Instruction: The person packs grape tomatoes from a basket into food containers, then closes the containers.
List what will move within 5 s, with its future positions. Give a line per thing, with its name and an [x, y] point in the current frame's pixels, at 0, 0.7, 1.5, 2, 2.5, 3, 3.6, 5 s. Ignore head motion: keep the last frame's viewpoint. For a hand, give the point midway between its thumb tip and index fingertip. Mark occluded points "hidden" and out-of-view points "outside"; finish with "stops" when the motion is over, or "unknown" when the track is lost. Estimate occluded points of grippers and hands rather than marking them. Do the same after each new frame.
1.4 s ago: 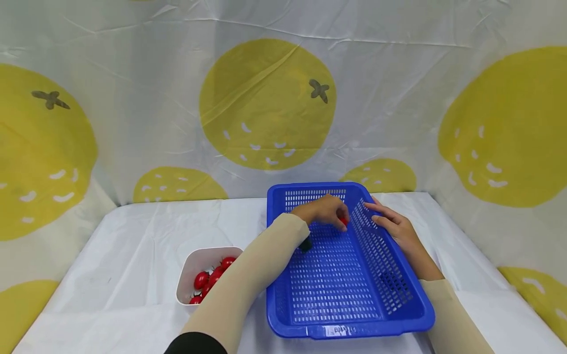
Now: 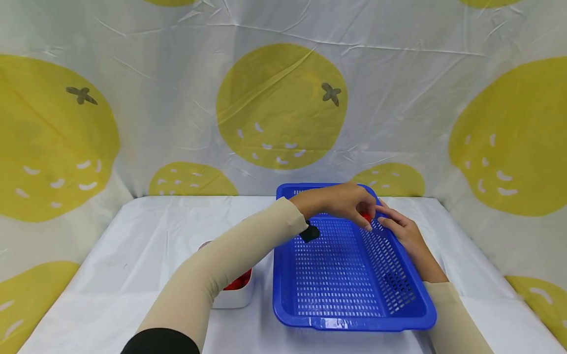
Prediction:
red grape tomato: [367, 216] [336, 219] [311, 225] [293, 225] [267, 228] [247, 230] [245, 230] [232, 239]
left hand: [377, 226] [347, 227] [323, 234] [305, 233] [278, 237] [257, 237] [255, 234] [242, 243]

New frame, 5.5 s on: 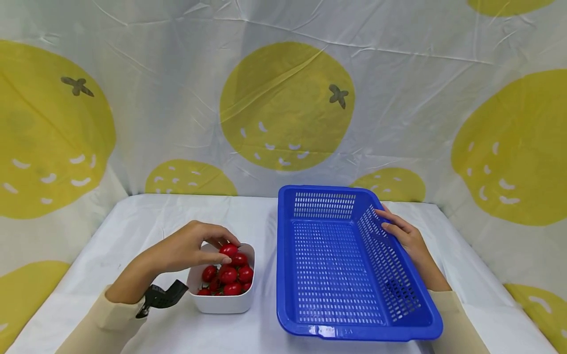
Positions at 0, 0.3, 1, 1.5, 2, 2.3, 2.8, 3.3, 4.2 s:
left hand: [239, 256] [236, 259] [237, 258] [239, 256] [231, 257] [226, 257] [224, 257] [213, 249] [187, 216]
right hand: [387, 217] [388, 217] [388, 217] [388, 217] [393, 217] [404, 220] [425, 218] [402, 196] [295, 179]

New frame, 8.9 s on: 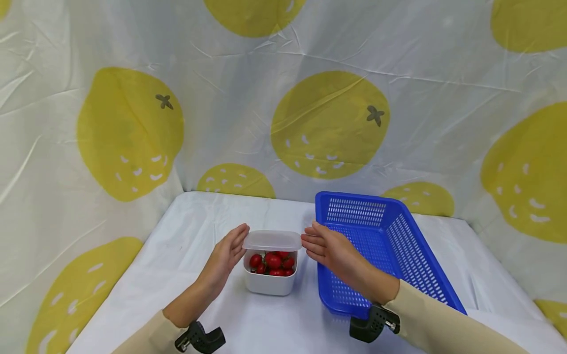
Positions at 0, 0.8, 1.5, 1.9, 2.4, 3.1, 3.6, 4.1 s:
translucent square container lid: [272, 240] [272, 252] stops
left hand: [247, 227] [249, 238] [265, 250] [267, 254] stops
right hand: [313, 227] [309, 236] [293, 252] [292, 255] [292, 256] [294, 256] [292, 261] [291, 254]

